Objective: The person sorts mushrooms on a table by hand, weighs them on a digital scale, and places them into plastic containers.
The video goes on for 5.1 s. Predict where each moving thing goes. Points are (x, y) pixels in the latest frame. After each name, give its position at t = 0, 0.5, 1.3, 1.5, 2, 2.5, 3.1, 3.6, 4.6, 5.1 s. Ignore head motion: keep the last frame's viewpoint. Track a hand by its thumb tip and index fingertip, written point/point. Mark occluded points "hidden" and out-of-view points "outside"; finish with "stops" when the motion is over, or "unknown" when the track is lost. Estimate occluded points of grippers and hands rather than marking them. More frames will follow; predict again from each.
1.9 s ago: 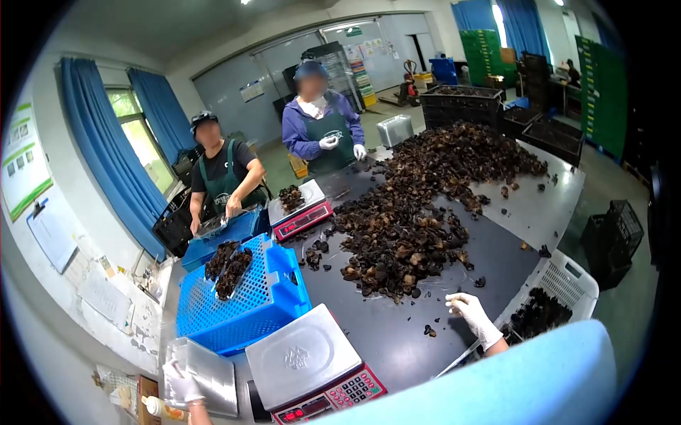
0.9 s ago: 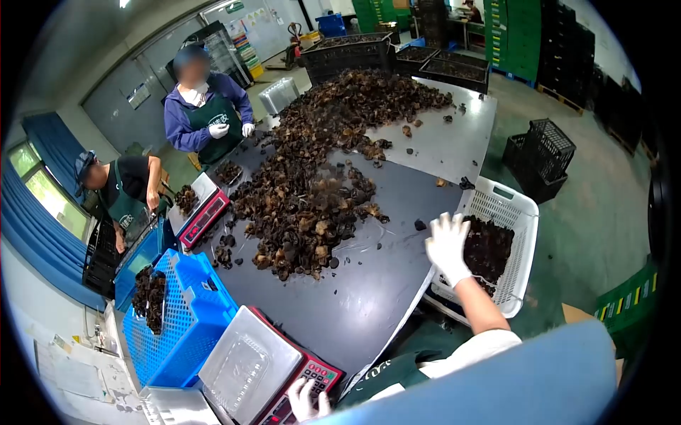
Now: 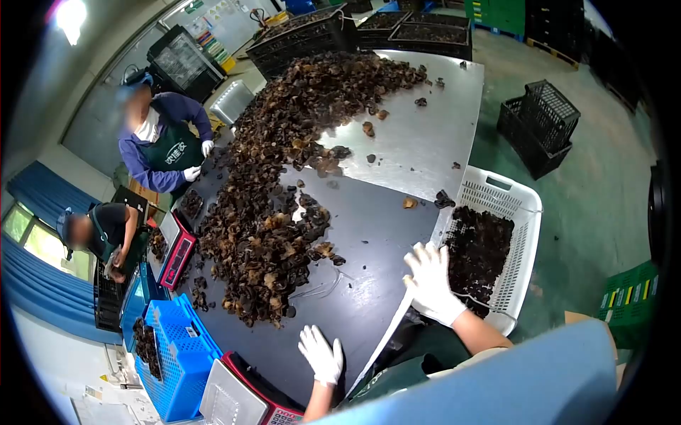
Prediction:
light brown mushroom piece: (410, 203) (410, 203) (456, 196) (502, 231) hidden hidden hidden hidden hidden hidden
left hand: (338, 341)/(313, 328) (399, 251)/(393, 231) (453, 206)/(448, 191) (460, 239)/(461, 212) (383, 329)/(376, 306) (381, 327)/(375, 306) (394, 346)/(392, 328) (275, 323)/(259, 314) (291, 375)/(269, 368) (282, 366)/(273, 359)
right hand: (408, 278)/(410, 256) (439, 315)/(437, 306) (430, 331)/(428, 327) (429, 327)/(426, 325) (400, 254)/(397, 241) (427, 169)/(435, 152) (301, 251)/(291, 248) (302, 337)/(288, 331) (284, 292)/(274, 293) (380, 218)/(366, 219)

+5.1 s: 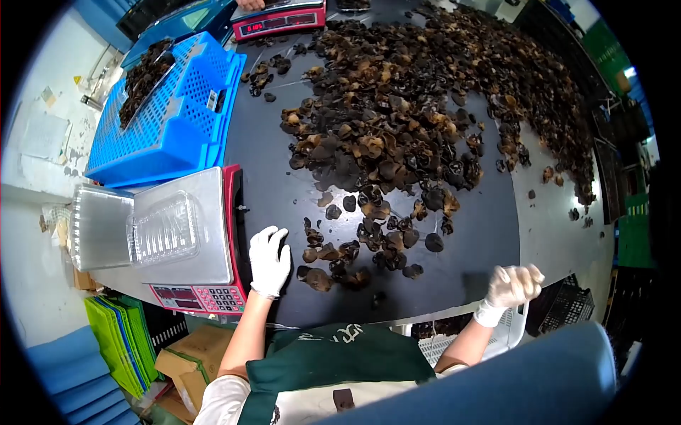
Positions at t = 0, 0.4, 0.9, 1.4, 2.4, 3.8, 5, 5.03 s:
bunch of dark wood ear mushrooms: (356, 255) (356, 255) (356, 255) (356, 255) (336, 261) (345, 249) (182, 234) (181, 237)
left hand: (286, 248)/(285, 232) (317, 252)/(321, 244) (284, 231)/(288, 229) (422, 252)/(438, 242) (325, 290)/(332, 274) (325, 265)/(322, 253) (176, 229)/(171, 219) (173, 232)/(167, 222)
right hand: (539, 289)/(540, 280) (408, 246)/(404, 238) (404, 220)/(404, 214) (456, 250)/(448, 252) (351, 292)/(345, 270) (375, 237)/(374, 229) (200, 269)/(179, 237) (199, 270)/(177, 235)

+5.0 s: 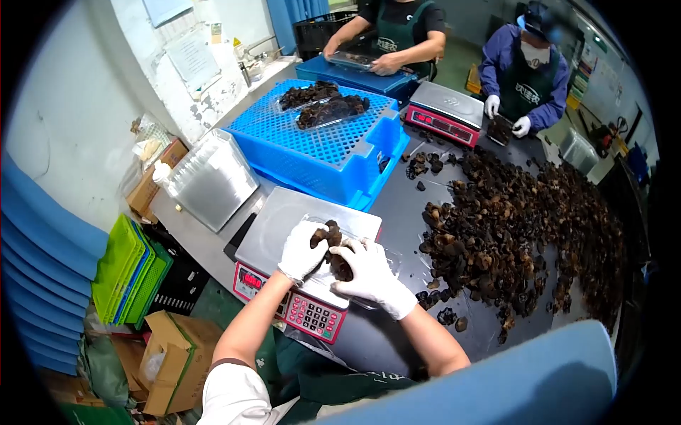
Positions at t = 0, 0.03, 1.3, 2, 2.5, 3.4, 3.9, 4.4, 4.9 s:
bunch of dark wood ear mushrooms: (333, 250) (331, 251) (324, 249) (310, 244) (310, 244) (310, 244) (310, 244) (310, 244) (303, 238)
small handful of dark mushrooms: hidden hidden hidden (428, 371) (431, 361) (460, 349) (460, 354) (474, 338) (317, 233)
left hand: (324, 241)/(324, 231) (319, 242)/(319, 231) (309, 255)/(306, 223) (435, 311)/(444, 295) (413, 328)/(420, 317) (440, 308)/(440, 304) (425, 345)/(429, 339) (417, 313)/(420, 303) (301, 252)/(292, 219)
right hand: (336, 284)/(334, 251) (337, 285)/(336, 249) (383, 276)/(388, 255) (437, 339)/(443, 331) (421, 370)/(428, 360) (455, 342)/(457, 341) (456, 350)/(461, 347) (465, 333)/(470, 333) (307, 238)/(313, 225)

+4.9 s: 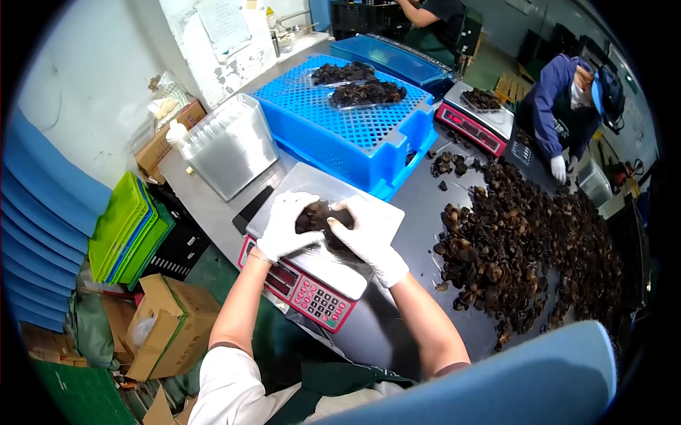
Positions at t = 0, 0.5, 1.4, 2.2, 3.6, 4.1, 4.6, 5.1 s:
clear plastic tray: (325, 225) (324, 224) (335, 229) (344, 206) (374, 108) stops
clear plastic tray: hidden hidden hidden hidden (242, 149) (230, 150) (335, 225) (328, 224)
bunch of dark wood ear mushrooms: (322, 221) (325, 225) (337, 228) (344, 204) (375, 106) stops
left hand: (321, 236)/(317, 200) (303, 247)/(298, 186) (319, 241)/(323, 196) (290, 196)/(294, 191) (221, 133)/(222, 132) (207, 123)/(205, 125) (306, 242)/(315, 240) (471, 303)/(476, 300)
right hand: (331, 222)/(339, 209) (358, 225)/(361, 198) (368, 243)/(366, 218) (397, 230)/(401, 209) (491, 223)/(489, 216) (434, 309)/(440, 297) (447, 357)/(473, 348) (478, 398)/(496, 395)

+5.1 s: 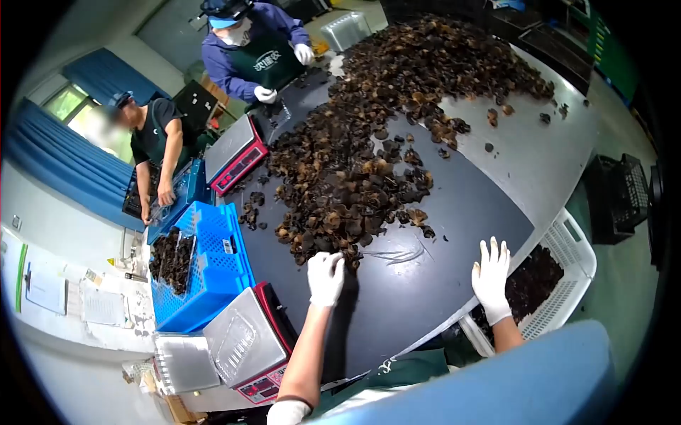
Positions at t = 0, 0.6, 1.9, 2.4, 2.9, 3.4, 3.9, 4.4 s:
bunch of dark wood ear mushrooms: hidden hidden (347, 270) (356, 303) (358, 306) (348, 314) (359, 314) (349, 313)
left hand: (342, 261)/(340, 256) (338, 243)/(332, 244) (325, 275)/(303, 260) (331, 314)/(321, 299) (340, 328)/(341, 325) (330, 298)/(330, 289) (362, 360)/(322, 338) (356, 329)/(320, 290)
right hand: (479, 265)/(485, 242) (478, 266)/(486, 244) (362, 238)/(354, 222) (386, 297)/(375, 289) (377, 332)/(367, 321) (362, 320)/(345, 308) (415, 319)/(395, 284) (367, 333)/(343, 289)

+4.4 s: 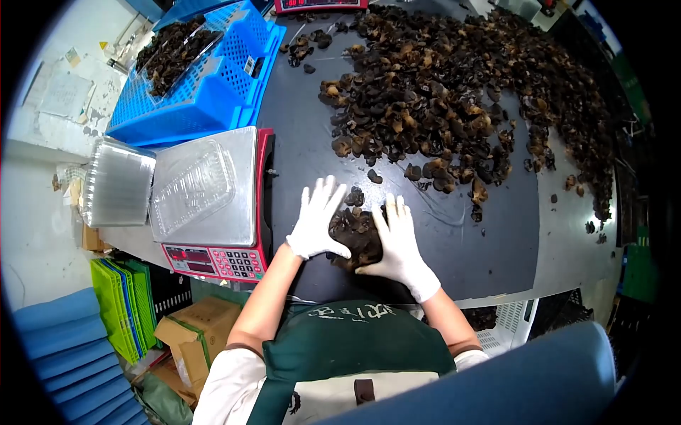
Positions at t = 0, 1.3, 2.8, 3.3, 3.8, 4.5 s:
clear plastic tray: (194, 190) (196, 187) (214, 187) stops
bunch of dark wood ear mushrooms: (355, 234) (376, 227) (223, 180) (215, 185) stops
left hand: (352, 256)/(341, 186) (160, 187)/(154, 176) (207, 202)/(190, 167) (154, 196)/(146, 175) (370, 282)/(383, 255) (137, 248)/(133, 242)
right hand: (361, 269)/(373, 206) (395, 209)/(373, 207) (225, 203)/(213, 164) (343, 246)/(334, 223) (391, 216)/(388, 197) (315, 208)/(308, 188)

